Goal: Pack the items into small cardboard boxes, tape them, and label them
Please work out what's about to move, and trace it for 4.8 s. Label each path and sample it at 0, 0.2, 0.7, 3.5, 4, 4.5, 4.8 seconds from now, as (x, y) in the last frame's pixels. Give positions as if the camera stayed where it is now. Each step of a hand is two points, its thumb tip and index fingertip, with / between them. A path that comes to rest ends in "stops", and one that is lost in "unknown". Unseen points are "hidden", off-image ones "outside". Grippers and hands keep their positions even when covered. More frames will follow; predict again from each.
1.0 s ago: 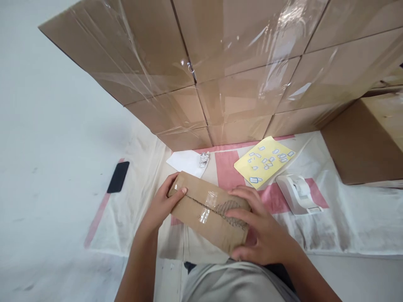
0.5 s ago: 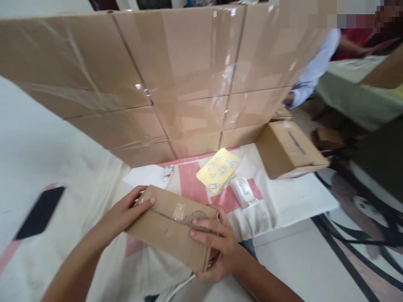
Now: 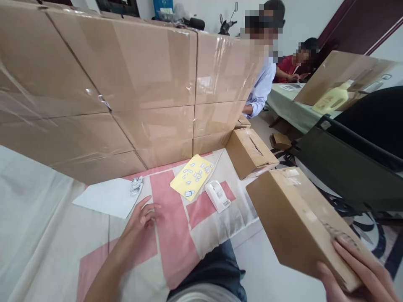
taped cardboard box with printed mark: (302, 225) (281, 196) (272, 186) (242, 196) stops
green canister: hidden hidden hidden hidden (157, 255) (141, 263) (120, 296)
right hand: (316, 255)/(338, 244) (286, 216)/(296, 210) (279, 203)/(291, 196) (180, 259)/(164, 276) unknown

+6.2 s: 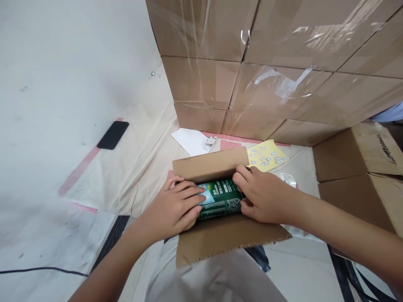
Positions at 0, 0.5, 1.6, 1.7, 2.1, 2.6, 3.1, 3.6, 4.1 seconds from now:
long plain cardboard box: (220, 206) (223, 210) (215, 185) stops
green canister: (217, 199) (219, 197) (222, 181) stops
strip of clear tape: hidden hidden hidden hidden hidden hidden (296, 208) (294, 210) (306, 216)
left hand: (199, 206)/(208, 202) (187, 192)/(173, 166) (259, 242)/(273, 242) (323, 297)/(336, 294) (293, 205)/(294, 180) (299, 205)/(293, 180) (292, 204)/(294, 181) (285, 203)/(293, 182) (303, 208)/(299, 183)
right hand: (244, 197)/(241, 188) (266, 212)/(263, 176) (299, 196)/(290, 198) (297, 195)/(290, 199) (291, 191)/(296, 203) (299, 200)/(304, 215) (297, 206)/(305, 229) (293, 204)/(299, 226) (315, 218)/(307, 232)

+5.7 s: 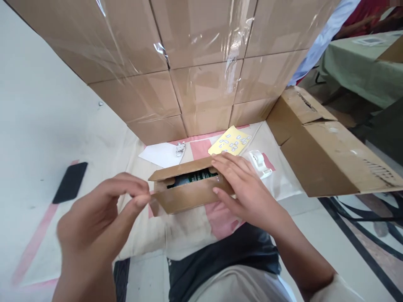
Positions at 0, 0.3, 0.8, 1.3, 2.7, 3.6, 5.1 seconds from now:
long plain cardboard box: (192, 185) (189, 185) (191, 185) (190, 185) (188, 187) (186, 188) (181, 192)
strip of clear tape: (157, 201) (163, 194) (170, 189) (169, 180) (164, 182) stops
small white label sticker: hidden hidden hidden hidden (232, 147) (229, 177) (227, 193)
left hand: (140, 189)/(139, 197) (146, 185)/(139, 187) (172, 182)/(167, 178) (176, 183)/(173, 167) (170, 185)/(165, 172) stops
right hand: (220, 187)/(211, 165) (213, 186)/(204, 167) (212, 186)/(204, 168) (213, 186)/(207, 171) (229, 149)/(230, 145) (227, 175)/(227, 173) (225, 195)/(217, 179)

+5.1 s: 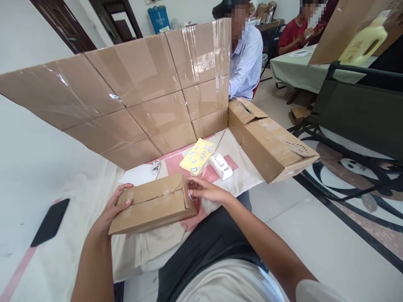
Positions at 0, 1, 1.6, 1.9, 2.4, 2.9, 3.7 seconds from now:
taped cardboard box with printed mark: (277, 149) (277, 149) (272, 148) (266, 140) (251, 127) (240, 113) hidden
cardboard box with gaping seam: (244, 117) (244, 117) (243, 118) (241, 109) (238, 102) hidden hidden
long plain cardboard box: (154, 205) (229, 228) (337, 209) (322, 193) (293, 165) (267, 137) (252, 121)
small white label sticker: (191, 195) hidden hidden hidden hidden (286, 154) (262, 135)
left hand: (135, 196)/(132, 188) (133, 198)/(142, 190) (139, 197)/(143, 192) (143, 197)/(146, 192) (149, 197)/(152, 193) (153, 198)/(158, 194) (155, 200)/(161, 198)
right hand: (187, 196)/(182, 184) (262, 267)/(264, 218) (334, 246)/(388, 242) (330, 223)/(357, 219) (285, 192)/(325, 183) (260, 157)/(293, 146) (243, 139)/(273, 128)

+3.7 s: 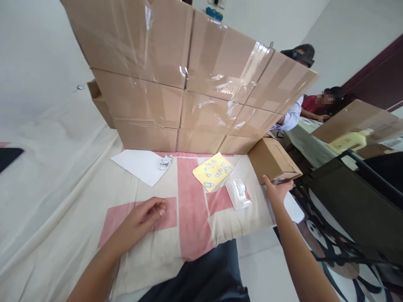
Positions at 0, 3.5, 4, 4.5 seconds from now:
cardboard box with ragged flaps: (101, 102) hidden (33, 71) (32, 68)
red noodle packet: hidden (134, 104) (119, 97) (99, 88)
right hand: (263, 176)/(291, 179) (86, 109)/(94, 110) unknown

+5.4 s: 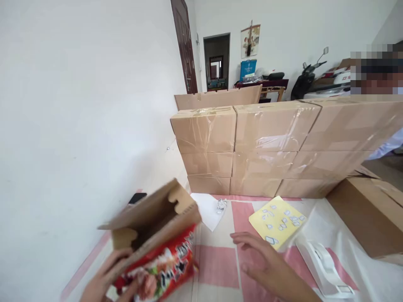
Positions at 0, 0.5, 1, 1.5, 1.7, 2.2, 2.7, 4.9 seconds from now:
cardboard box with ragged flaps: (154, 222) (246, 255) (244, 251) (235, 264) (236, 268) (240, 263) (242, 257) (242, 247)
red noodle packet: (161, 270) outside (301, 235) (232, 257) (231, 257) (232, 257) (239, 256) (240, 240)
left hand: (136, 273)/(141, 257) outside/(220, 287) outside/(228, 262) outside/(197, 262) (210, 292)/(193, 266) (204, 294)/(192, 267) (206, 289)/(193, 265) outside
right hand: (241, 264)/(234, 240) outside/(279, 300) (309, 252)/(307, 236) (254, 271)/(241, 250) (246, 265)/(236, 253) (249, 278)/(265, 264) (308, 244)/(273, 228) (357, 285)/(347, 281)

